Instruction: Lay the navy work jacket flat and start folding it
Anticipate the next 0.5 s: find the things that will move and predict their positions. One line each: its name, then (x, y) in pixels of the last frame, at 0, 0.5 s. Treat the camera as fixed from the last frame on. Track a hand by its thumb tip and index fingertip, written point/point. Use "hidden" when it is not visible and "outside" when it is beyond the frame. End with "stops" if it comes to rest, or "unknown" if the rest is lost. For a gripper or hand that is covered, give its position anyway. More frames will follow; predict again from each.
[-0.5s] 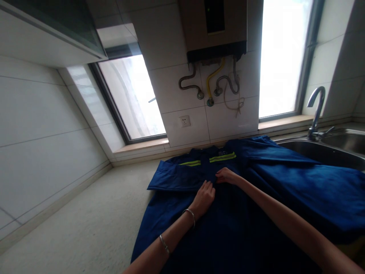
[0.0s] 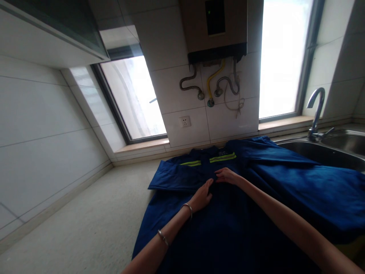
left hand: (210, 195)/(214, 181) (217, 182)/(220, 173)

